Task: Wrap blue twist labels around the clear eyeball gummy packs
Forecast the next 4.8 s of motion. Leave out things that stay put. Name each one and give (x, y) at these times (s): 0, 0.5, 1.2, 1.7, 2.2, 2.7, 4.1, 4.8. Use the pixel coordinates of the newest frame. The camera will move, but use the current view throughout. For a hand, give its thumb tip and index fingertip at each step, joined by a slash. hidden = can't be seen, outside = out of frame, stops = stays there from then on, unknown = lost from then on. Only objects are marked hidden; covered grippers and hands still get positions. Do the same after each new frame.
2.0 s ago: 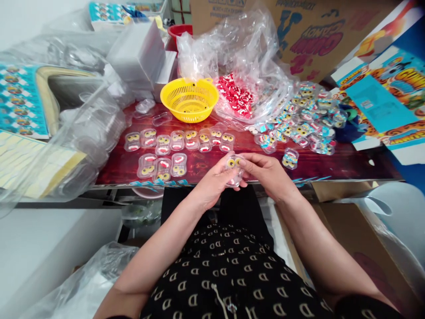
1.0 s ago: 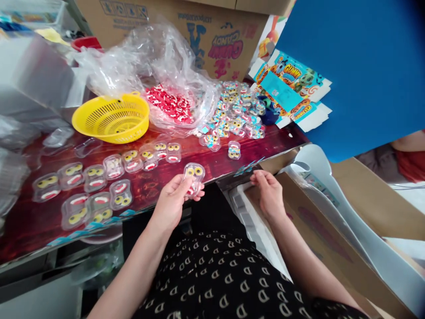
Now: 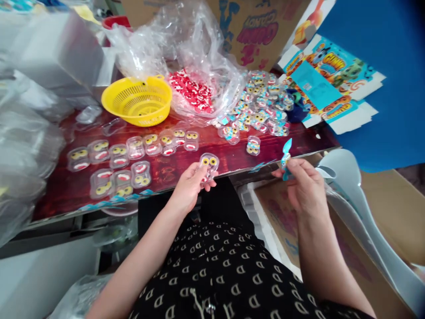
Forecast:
clear eyeball gummy pack: (208, 168) (205, 170) (203, 169) (192, 163) (194, 165) (198, 166) (199, 170) (193, 169)
blue twist label: (286, 159) (201, 172) (200, 171) (193, 167) (193, 166) (198, 170) (194, 174) (190, 174)
left hand: (209, 167)/(208, 170) (206, 176)/(207, 177) (201, 170)/(204, 176) (189, 163)/(193, 169) (191, 164)/(198, 181) (196, 166)/(205, 181) (191, 162)/(190, 158) (193, 167)/(189, 165)
right hand: (284, 163)/(283, 168) (204, 172)/(209, 179) (202, 171)/(207, 177) (207, 167)/(212, 165) (196, 167)/(201, 168) (194, 166)/(193, 167) (200, 175)/(198, 171) (194, 173)/(191, 168)

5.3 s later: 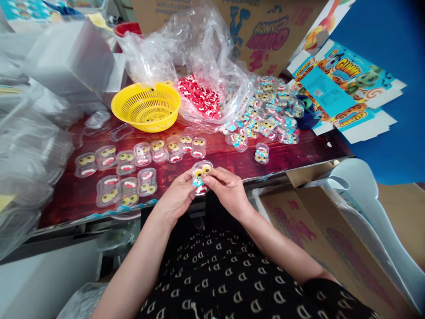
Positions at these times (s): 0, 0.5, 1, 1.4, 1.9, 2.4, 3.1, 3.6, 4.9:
clear eyeball gummy pack: (201, 177) (212, 174) (263, 102) hidden hidden hidden hidden hidden hidden
clear eyeball gummy pack: (199, 147) (199, 147) (199, 147) (199, 147) (198, 154) (205, 170) (212, 174) (210, 174) (207, 172)
blue twist label: (198, 182) (209, 178) (263, 104) hidden hidden hidden hidden hidden hidden
blue twist label: hidden hidden hidden hidden hidden hidden (265, 177) (267, 179) (305, 181)
left hand: (208, 180)/(206, 174) (203, 171)/(204, 176) (196, 168)/(198, 166) (197, 165)/(200, 156) (200, 169)/(203, 163) (206, 170)/(208, 173) (214, 169)/(212, 176) (215, 170)/(211, 175) (212, 169)/(208, 172)
right hand: (203, 179)/(200, 175) (210, 174)/(213, 174) (258, 103)/(263, 110) (205, 143)/(202, 144) (199, 147)/(201, 149) (204, 164)/(204, 151) (270, 184)/(269, 182) (273, 176)/(271, 178) (301, 187)/(300, 187)

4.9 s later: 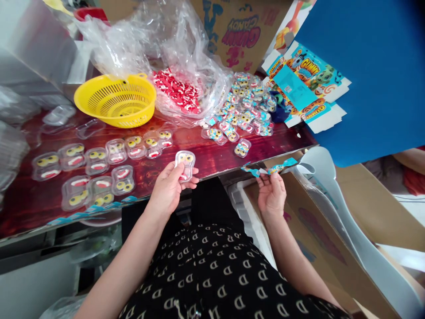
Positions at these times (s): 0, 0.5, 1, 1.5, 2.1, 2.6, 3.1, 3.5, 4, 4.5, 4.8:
clear eyeball gummy pack: (184, 166) (185, 167) (201, 175) (195, 174) (190, 174) (181, 171) (188, 175) (192, 188) (202, 192) (198, 175) (195, 179)
blue twist label: (276, 168) (282, 169) (249, 170) (191, 177) (188, 177) (185, 173) (191, 175) (196, 189) (205, 193) (192, 175) (193, 178)
left hand: (188, 162)/(187, 166) (190, 163)/(188, 167) (202, 171)/(201, 172) (199, 185)/(203, 184) (192, 172)/(196, 182) (182, 167)/(190, 179) (186, 169)/(195, 187) (191, 182)/(194, 210) (200, 187)/(200, 215) (196, 177)/(195, 159) (183, 170)/(184, 176)
right hand: (274, 174)/(273, 175) (275, 173)/(277, 173) (251, 172)/(250, 177) (198, 176)/(201, 181) (193, 175)/(196, 182) (201, 172)/(202, 168) (197, 178)/(200, 181) (198, 191)/(197, 188) (195, 184)/(199, 185) (199, 179)/(201, 183) (199, 183)/(202, 185)

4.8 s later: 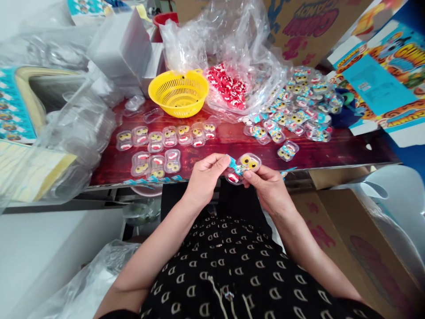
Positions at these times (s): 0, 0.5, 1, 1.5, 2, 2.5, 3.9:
clear eyeball gummy pack: (243, 168) (239, 175) (239, 165) (273, 109) hidden hidden hidden
blue twist label: (237, 168) (234, 178) (238, 168) (272, 112) hidden hidden hidden
blue-labeled gummy pack: (288, 151) (288, 151) (288, 151) (288, 151) (288, 151) (286, 147) (314, 143)
left hand: (232, 158)/(230, 165) (240, 167)/(239, 166) (236, 166)/(237, 173) (228, 154)/(229, 158) (230, 156)/(229, 158) (229, 157)/(229, 159) (272, 138)/(269, 122)
right hand: (242, 174)/(243, 177) (239, 179)/(238, 179) (237, 170)/(237, 169) (268, 105)/(269, 116) (282, 135)/(282, 136) (279, 153)/(286, 141) (310, 134)/(316, 127)

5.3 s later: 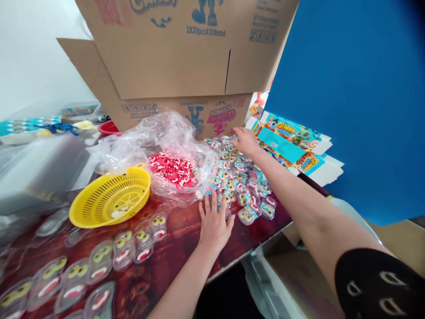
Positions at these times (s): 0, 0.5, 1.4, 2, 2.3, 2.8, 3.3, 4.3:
pile of labeled gummy packs: (236, 177) (238, 176) (236, 173) (237, 170) stops
left hand: (229, 215)/(223, 197) (235, 218)/(232, 202) (232, 217)/(233, 202) (239, 221)/(232, 200) (238, 220)/(232, 200) (236, 219)/(230, 200) (228, 214)/(227, 198) (210, 202)/(216, 195)
right hand: (234, 141)/(234, 131) (272, 216)/(260, 202) (268, 191)/(263, 188) (251, 228)/(239, 195) (251, 222)/(242, 196) (251, 209)/(246, 193) (248, 208)/(241, 193) (225, 216)/(216, 199)

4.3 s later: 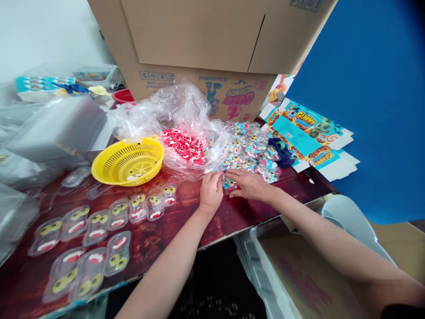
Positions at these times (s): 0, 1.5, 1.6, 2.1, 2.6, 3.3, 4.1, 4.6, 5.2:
clear eyeball gummy pack: (169, 195) (169, 195) (169, 195) (169, 195) (169, 195) (166, 197) (190, 212) (196, 222) (190, 226)
blue twist label: hidden (255, 233) (255, 233) (258, 233) (263, 248) (224, 243) (221, 226) (207, 200) (184, 191)
left hand: (218, 179)/(224, 174) (205, 224)/(211, 218) (205, 224)/(212, 219) (208, 226)/(213, 222) (207, 229)/(213, 225) (179, 206)/(175, 195) (191, 234)/(193, 223) (200, 237)/(192, 225) (193, 241)/(187, 237)

